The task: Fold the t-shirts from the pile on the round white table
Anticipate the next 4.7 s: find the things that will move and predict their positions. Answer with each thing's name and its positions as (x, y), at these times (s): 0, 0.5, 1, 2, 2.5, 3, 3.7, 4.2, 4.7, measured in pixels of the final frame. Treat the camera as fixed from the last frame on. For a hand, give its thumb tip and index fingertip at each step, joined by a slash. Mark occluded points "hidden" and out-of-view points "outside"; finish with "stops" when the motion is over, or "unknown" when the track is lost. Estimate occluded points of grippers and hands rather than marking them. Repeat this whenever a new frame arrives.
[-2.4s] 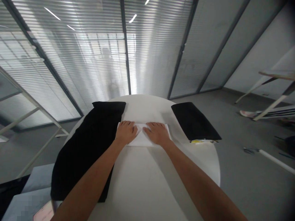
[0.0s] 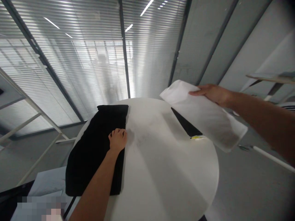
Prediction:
folded white t-shirt: (203, 114) hidden hidden (193, 119) stops
black t-shirt with pink lettering: (98, 146) (98, 146) (98, 146) (98, 146) (98, 146) (99, 147) (103, 150) (117, 146) (122, 145)
left hand: (125, 132)/(126, 132) (125, 132)/(126, 132) (125, 134)/(126, 132) (124, 134)/(124, 129) (99, 137)/(92, 135) unknown

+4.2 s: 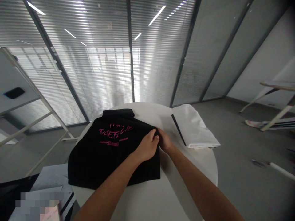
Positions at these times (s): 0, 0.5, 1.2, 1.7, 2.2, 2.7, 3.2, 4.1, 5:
black t-shirt with pink lettering: (113, 147) (119, 147) (122, 155) (124, 164) (129, 160) (130, 158) (131, 156) (131, 157) (129, 159)
left hand: (158, 136)/(159, 130) (135, 148)/(132, 147) (127, 162)/(128, 165) (119, 136)/(119, 135) (118, 137)/(116, 133) (123, 126)/(123, 122) (126, 123)/(122, 116) (124, 121)/(120, 114) unknown
right hand: (156, 127)/(151, 130) (158, 129)/(156, 127) (160, 148)/(158, 144) (134, 132)/(138, 128) (160, 120)/(160, 123) unknown

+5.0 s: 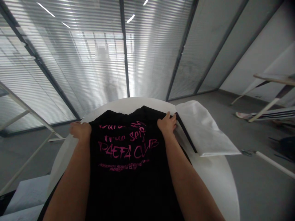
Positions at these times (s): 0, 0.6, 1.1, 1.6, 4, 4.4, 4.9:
right hand: (162, 119)/(169, 112) (148, 122)/(151, 115) (142, 121)/(140, 115) unknown

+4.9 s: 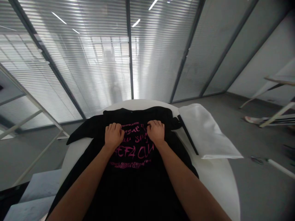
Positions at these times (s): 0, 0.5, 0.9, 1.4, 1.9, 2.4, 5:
black t-shirt with pink lettering: (130, 165) (131, 167) (138, 184) (139, 183) (139, 178) (139, 174) (139, 175)
left hand: (121, 129)/(121, 129) (115, 164)/(112, 166) (120, 210)/outside (125, 135)/(125, 130) (123, 128)/(121, 128) (123, 127)/(122, 122) (95, 127)/(94, 124)
right hand: (150, 126)/(148, 125) (147, 157)/(150, 155) (157, 184)/(166, 190) (148, 132)/(149, 126) (149, 121)/(151, 118) (146, 124)/(148, 118) unknown

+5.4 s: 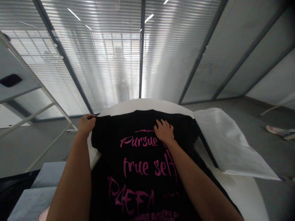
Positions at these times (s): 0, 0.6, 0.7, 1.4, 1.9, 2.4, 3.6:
black t-shirt with pink lettering: (146, 179) (146, 179) (146, 179) (148, 179) (147, 179) (145, 179) (138, 175)
left hand: (95, 119)/(95, 117) (89, 115)/(90, 113) (90, 113)/(91, 111) (128, 123)/(128, 115) (121, 124)/(118, 120) (109, 123)/(106, 119) (99, 118)/(98, 118)

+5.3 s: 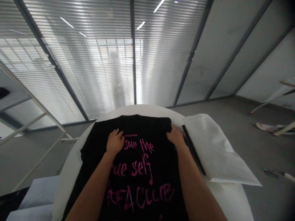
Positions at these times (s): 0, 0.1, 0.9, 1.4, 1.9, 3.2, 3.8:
black t-shirt with pink lettering: hidden (133, 181) (134, 181) (133, 179) (133, 179) (128, 178) (127, 180)
left hand: (122, 136)/(123, 131) (122, 136)/(123, 131) (122, 137)/(123, 132) (123, 137)/(123, 131) (123, 136)/(123, 131) (161, 155)/(162, 147) (178, 187)/(183, 174)

